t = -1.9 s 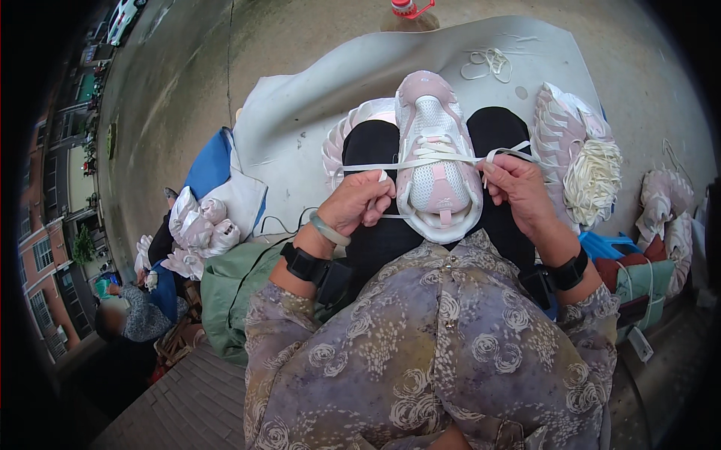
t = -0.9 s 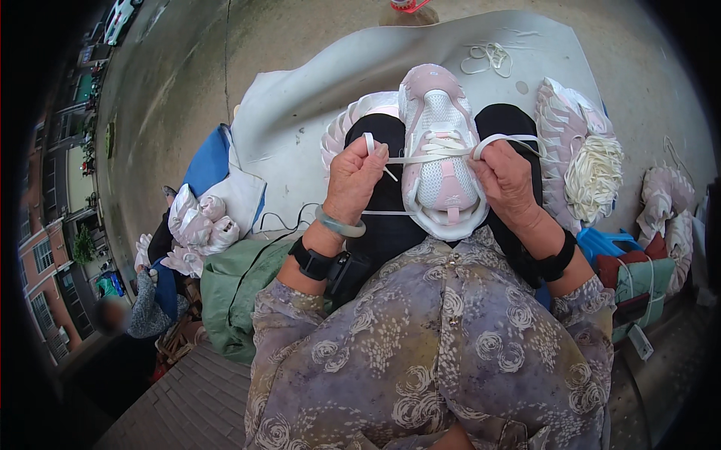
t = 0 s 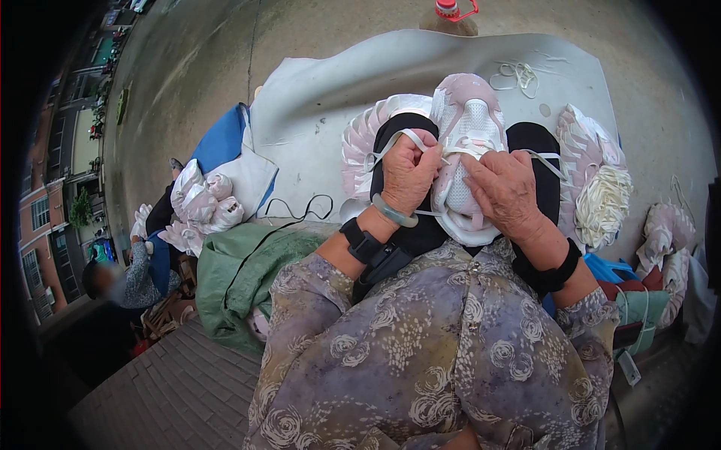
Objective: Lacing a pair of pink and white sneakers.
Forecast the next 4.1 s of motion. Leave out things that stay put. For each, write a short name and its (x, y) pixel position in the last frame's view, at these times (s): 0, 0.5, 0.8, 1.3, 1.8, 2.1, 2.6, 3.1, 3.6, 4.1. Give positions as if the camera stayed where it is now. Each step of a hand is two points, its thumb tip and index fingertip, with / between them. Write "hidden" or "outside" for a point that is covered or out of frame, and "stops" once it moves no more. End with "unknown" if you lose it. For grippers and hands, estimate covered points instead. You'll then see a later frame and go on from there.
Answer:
white flat shoelace: (466, 150) (465, 150) (467, 149) (447, 148) (470, 154) (470, 154) (470, 154) (468, 156) (482, 159) (480, 158)
left hand: (440, 148)/(435, 144) (448, 154)/(429, 147) (457, 191)/(455, 156) (434, 173)/(442, 160) (443, 186)/(446, 163) (443, 188)/(441, 170) (421, 142)/(423, 154) (424, 128)/(429, 162) (465, 187)/(466, 177) (473, 187)/(475, 170)
right hand: (474, 182)/(468, 161) (473, 182)/(469, 162) (469, 181)/(466, 171) (447, 167)/(453, 164) (530, 212)/(532, 215) (591, 243)/(593, 243) (534, 206)/(535, 187) (582, 214)/(581, 221) (512, 222)/(532, 179) (492, 198)/(492, 167)

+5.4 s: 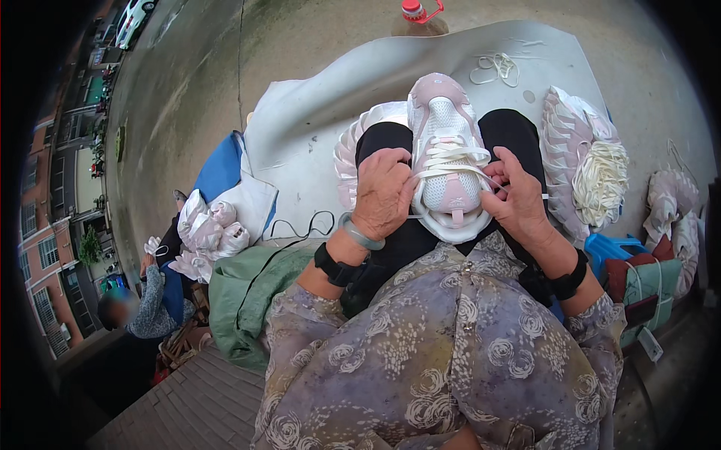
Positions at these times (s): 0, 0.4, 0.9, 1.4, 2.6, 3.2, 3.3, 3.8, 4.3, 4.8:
white flat shoelace: (449, 160) (448, 164) (450, 166) (451, 167) (499, 179) (441, 165) (437, 160) (439, 157) (443, 153) (447, 150)
left hand: (410, 181)/(406, 175) (360, 205)/(357, 212) (351, 191)/(353, 201) (340, 203)/(348, 195) (510, 154)/(509, 149) (152, 81)/(151, 70) (134, 107)/(132, 100) (156, 135)/(160, 123) (425, 177)/(425, 170) (433, 179)/(430, 172)
right hand: (484, 194)/(494, 150) (484, 191)/(487, 155) (516, 173)/(516, 170) (508, 169)/(503, 157) (701, 287)/(696, 300) unknown

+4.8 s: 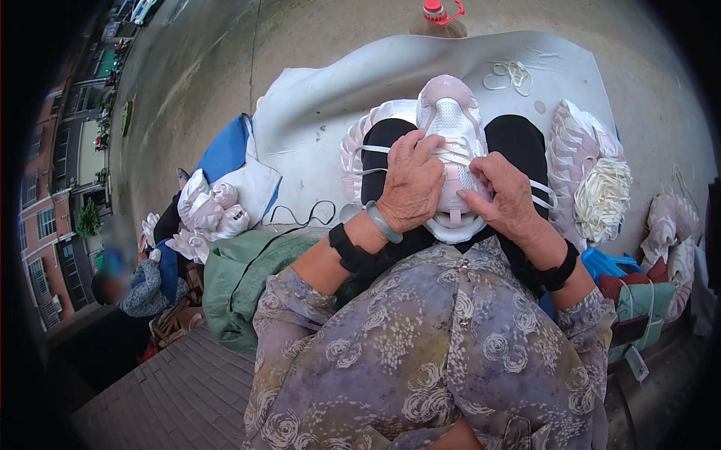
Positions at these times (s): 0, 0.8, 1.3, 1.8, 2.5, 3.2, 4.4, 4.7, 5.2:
pink and white sneaker: (453, 157) (453, 158) (453, 157) (453, 159) (456, 159) (451, 159) (452, 160) (449, 143) (449, 143)
white flat shoelace: (455, 152) (455, 152) (457, 149) (456, 148) (465, 159) (456, 158) (458, 160) (503, 178) (496, 178)
left hand: (439, 178)/(437, 171) (448, 182)/(446, 175) (447, 177)/(446, 168) (446, 175)/(446, 169) (441, 176)/(442, 167) (435, 181)/(433, 157) (442, 186)/(438, 168) (488, 196)/(489, 180) (490, 191)/(486, 183)
right hand: (470, 192)/(475, 170) (472, 186)/(473, 169) (474, 184)/(468, 169) (471, 178)/(468, 171) (509, 185)/(514, 183) (581, 204)/(587, 208) (497, 180)/(496, 172) (519, 158)/(517, 157) (500, 172)/(498, 165)

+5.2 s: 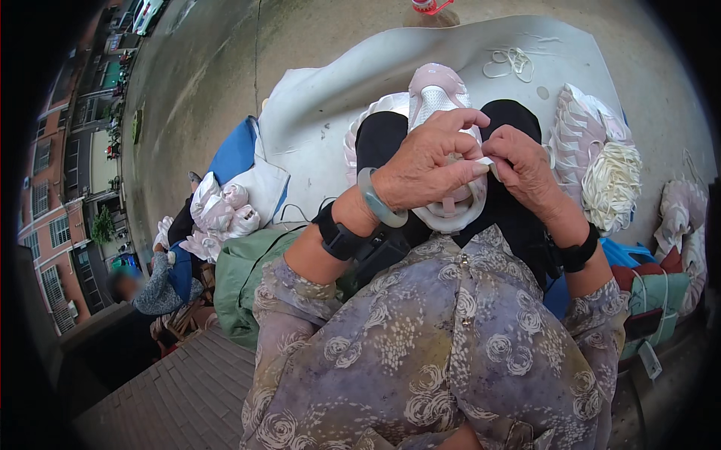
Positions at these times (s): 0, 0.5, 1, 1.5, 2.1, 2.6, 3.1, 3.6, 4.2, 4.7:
pink and white sneaker: (442, 129) (441, 148) (443, 156) (445, 145) stops
white flat shoelace: (487, 162) (442, 132) (456, 126) (454, 144) (450, 141) (440, 152) stops
left hand: (478, 174)/(474, 166) (440, 77)/(443, 81) (465, 81)/(460, 82) (438, 151)/(438, 132) (434, 165)/(432, 158) (293, 167)/(289, 164) (388, 178)/(394, 153) (334, 160)/(336, 155) (321, 186)/(321, 181) (239, 180)/(241, 177)
right hand: (493, 156)/(490, 149) (469, 164)/(466, 158) (460, 163)/(455, 157) (465, 166)/(459, 159) (462, 164)/(456, 156) (496, 135)/(491, 128) (559, 195)/(561, 178) (482, 151)/(483, 143) (519, 173)/(523, 163) (670, 169)/(669, 159)

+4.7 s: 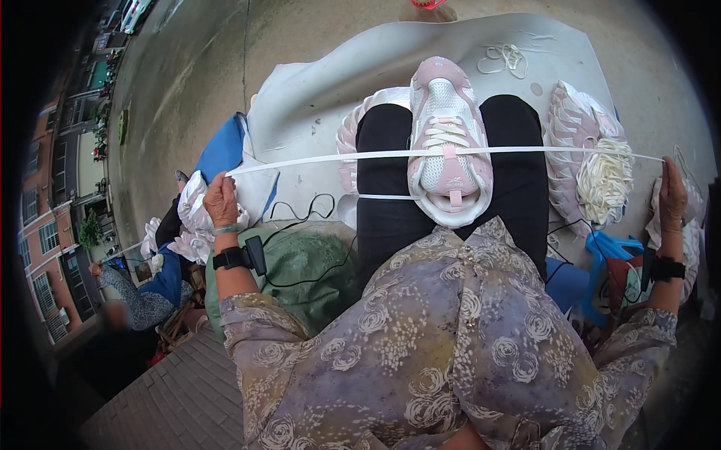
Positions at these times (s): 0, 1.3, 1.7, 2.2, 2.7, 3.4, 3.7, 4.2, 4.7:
left hand: (230, 176)/(232, 173) (409, 142)/(416, 150) (418, 150)/(418, 161) (426, 149)/(417, 155) (436, 183)/(424, 148) (426, 172)/(423, 154) (430, 169)/(421, 146) (405, 152)/(403, 150) (410, 146)/(418, 154)
right hand: (665, 165)/(664, 156) (494, 160)/(492, 153) (488, 160)/(495, 158) (460, 180)/(454, 169) (448, 170)/(446, 159) (442, 167)/(442, 166) (568, 203)/(570, 203) (534, 196)/(530, 181) (509, 187)/(502, 172)

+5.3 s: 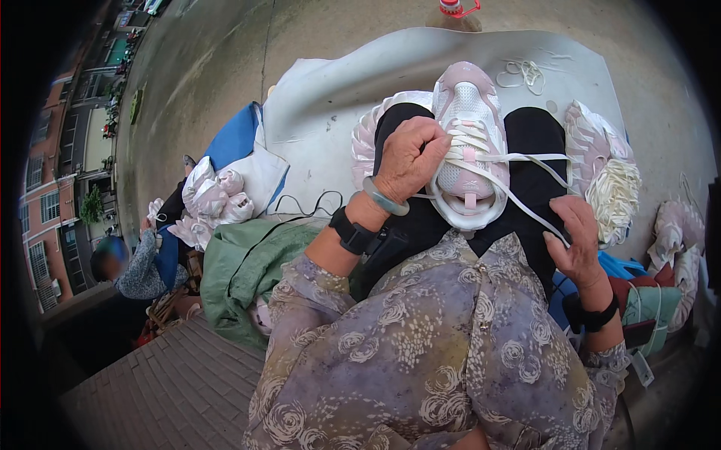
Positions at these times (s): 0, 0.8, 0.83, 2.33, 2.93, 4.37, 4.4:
white flat shoelace: (470, 150) (500, 157) (501, 158) (471, 156) stops
left hand: (448, 141)/(448, 146) (489, 175)/(487, 167) (490, 174)/(488, 167) (356, 197)/(350, 205) (421, 293)/(429, 290) (286, 184)/(286, 179) (283, 185)/(283, 180)
right hand: (551, 231)/(556, 203) (504, 182)/(504, 158) (504, 181)/(503, 157) (496, 190)/(512, 147) (480, 167)/(486, 152) (602, 240)/(603, 232) (602, 239)/(603, 231)

